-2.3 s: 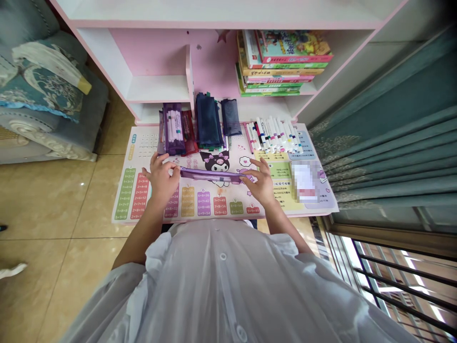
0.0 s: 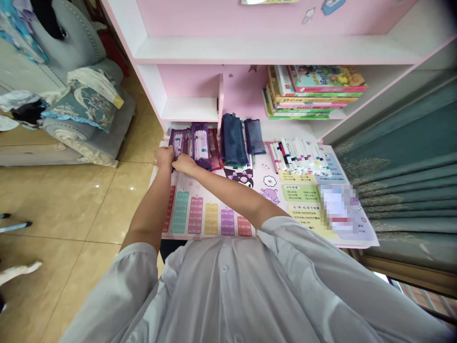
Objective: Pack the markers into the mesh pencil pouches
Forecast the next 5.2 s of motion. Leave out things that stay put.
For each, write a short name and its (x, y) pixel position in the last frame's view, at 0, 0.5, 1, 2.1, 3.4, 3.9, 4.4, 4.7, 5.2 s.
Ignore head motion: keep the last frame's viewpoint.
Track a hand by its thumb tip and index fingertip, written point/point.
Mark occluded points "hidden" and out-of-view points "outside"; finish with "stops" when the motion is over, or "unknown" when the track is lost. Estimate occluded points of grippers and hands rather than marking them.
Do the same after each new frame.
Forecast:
navy mesh pencil pouch: (233, 139) (233, 139) (233, 139) (233, 139) (237, 195) (237, 202) (226, 201) stops
right hand: (173, 167)/(173, 166) (176, 170)/(176, 165) (229, 177)/(225, 172) (260, 182)/(256, 179) (266, 197)/(266, 194) (265, 202)/(265, 198) (263, 207)/(262, 205) stops

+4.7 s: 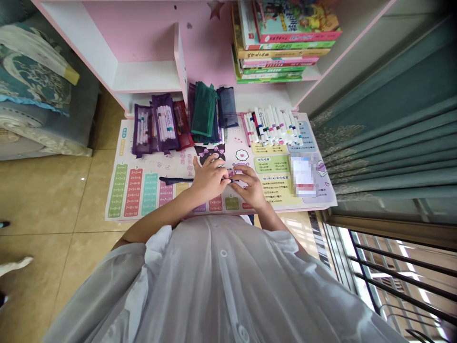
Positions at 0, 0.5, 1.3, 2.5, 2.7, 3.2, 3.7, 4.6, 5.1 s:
navy mesh pencil pouch: (196, 180) (195, 180) (193, 179) (203, 177) (206, 177) (207, 177) stops
left hand: (227, 179)/(227, 181) (225, 179)/(225, 181) (219, 177)/(219, 182) (205, 174)/(204, 180) (201, 174)/(200, 180) (196, 175)/(195, 181) (191, 174)/(189, 180) (179, 174)/(178, 179) (176, 174)/(173, 180)
right hand: (230, 182)/(229, 180) (230, 182)/(229, 180) (226, 181)/(225, 181) (231, 180)/(230, 179) (231, 180)/(231, 178) (233, 179)/(232, 179) (235, 179)/(234, 178) (240, 177)/(239, 176) (241, 177)/(240, 176)

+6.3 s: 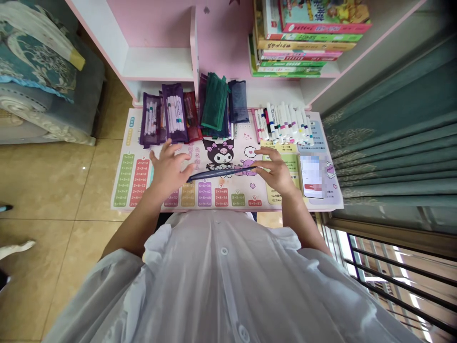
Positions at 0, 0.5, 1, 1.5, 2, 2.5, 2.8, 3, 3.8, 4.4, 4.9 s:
pink marker: (256, 126) (256, 126) (256, 126) (256, 126) (256, 126) (253, 118) (243, 127) (224, 148) (217, 153) hidden hidden
left hand: (193, 165)/(191, 164) (212, 169)/(212, 177) (215, 165)/(214, 173) (211, 166)/(209, 175) stops
right hand: (253, 168)/(250, 168) (240, 153)/(239, 150) (225, 170)/(227, 174) (232, 167)/(233, 172) (255, 131)/(253, 131) (248, 132)/(249, 135) (244, 149)/(245, 154) (229, 172)/(230, 176) (218, 173)/(217, 173) (234, 143)/(233, 143) (235, 133)/(242, 131)

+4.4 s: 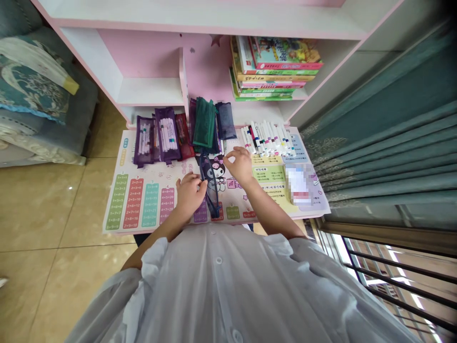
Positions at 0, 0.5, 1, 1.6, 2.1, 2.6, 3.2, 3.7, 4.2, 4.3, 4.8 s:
white marker with green cap: hidden (227, 145) (230, 154) (208, 179) (207, 182) hidden hidden hidden hidden hidden hidden
white marker with gray cap: hidden hidden hidden hidden hidden (222, 142) (226, 149) (224, 165) (208, 182) stops
right hand: (225, 159)/(224, 159) (226, 149)/(232, 147) (232, 166)/(231, 168) (210, 188)/(212, 192) (208, 182)/(210, 184) (224, 149)/(226, 148) (227, 158)/(229, 158) (226, 174)/(226, 178) (212, 191)/(214, 194) (211, 191)/(212, 192) (208, 190)/(211, 191)

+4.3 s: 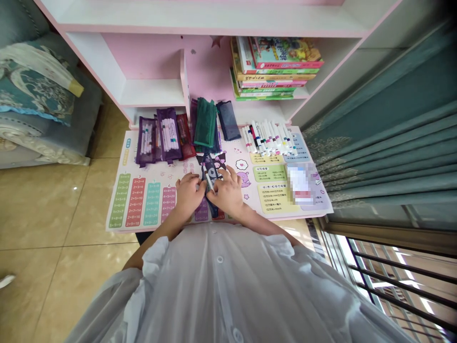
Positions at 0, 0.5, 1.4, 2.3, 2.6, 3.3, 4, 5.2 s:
white marker with purple cap: hidden hidden (223, 143) (213, 175) (209, 177) stops
white marker with blue cap: hidden hidden hidden hidden hidden hidden (254, 134) (218, 169)
right hand: (212, 190)/(213, 191) (209, 189)/(212, 190) (221, 152)/(228, 147) (215, 192)/(216, 193) (211, 191)/(213, 190) (246, 147)/(246, 147) (261, 141)/(263, 137) (225, 184)/(227, 188)

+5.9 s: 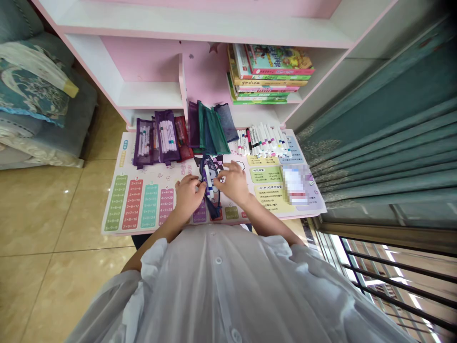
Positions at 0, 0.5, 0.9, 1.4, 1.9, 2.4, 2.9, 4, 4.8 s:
white marker: hidden (245, 139) (244, 140) (215, 172) (208, 180) (208, 177) (211, 188) (211, 188) hidden
white marker with dark pink cap: hidden hidden hidden hidden hidden hidden (240, 139) (237, 151) (207, 177)
right hand: (216, 178)/(217, 180) (244, 147)/(248, 146) (241, 148)/(246, 146) (221, 185)/(223, 188) (212, 191)/(214, 195) (209, 191)/(211, 192) (234, 154)/(236, 153) (239, 162)/(240, 165) (210, 191)/(212, 193)

